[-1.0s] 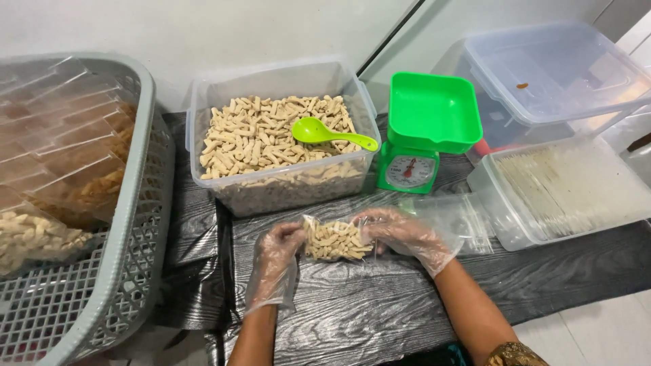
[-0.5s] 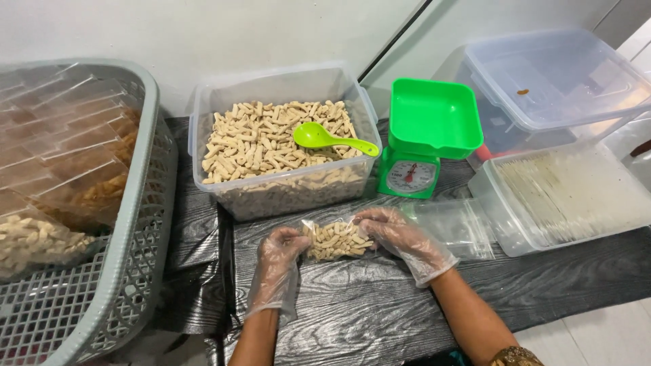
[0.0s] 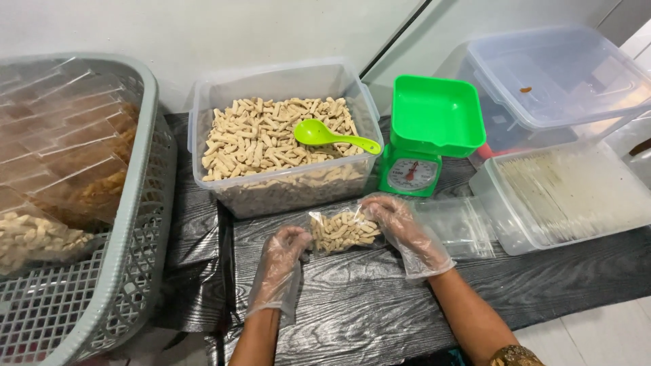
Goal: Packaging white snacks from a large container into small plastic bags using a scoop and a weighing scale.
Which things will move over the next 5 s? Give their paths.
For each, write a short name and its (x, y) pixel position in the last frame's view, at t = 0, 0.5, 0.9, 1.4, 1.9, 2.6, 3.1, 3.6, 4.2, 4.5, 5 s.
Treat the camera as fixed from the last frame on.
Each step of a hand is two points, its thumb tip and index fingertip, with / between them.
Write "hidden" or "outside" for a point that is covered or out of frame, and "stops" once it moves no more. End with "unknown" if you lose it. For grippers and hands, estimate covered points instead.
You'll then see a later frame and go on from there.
small clear bag of white snacks: (343, 231) (344, 234) (344, 231) (345, 236) (345, 239) (335, 246) (342, 236) (347, 229) (348, 231) (341, 230) (327, 231)
left hand: (310, 237)/(305, 233) (310, 242)/(308, 235) (315, 236)/(312, 234) (305, 239)/(308, 236) (309, 242)/(311, 227) (298, 238)/(306, 237) (303, 236)/(304, 222) (316, 250)/(311, 229) (315, 241)/(314, 244) (296, 234)/(306, 232) (336, 258)/(317, 214)
right hand: (363, 200)/(358, 194) (365, 200)/(358, 194) (366, 197)/(358, 190) (367, 206)/(358, 200) (370, 211)/(362, 211) (358, 217)/(346, 210) (368, 204)/(362, 201) (373, 199)/(369, 196) (374, 207)/(374, 197) (384, 205)/(379, 201) (366, 228)/(355, 219)

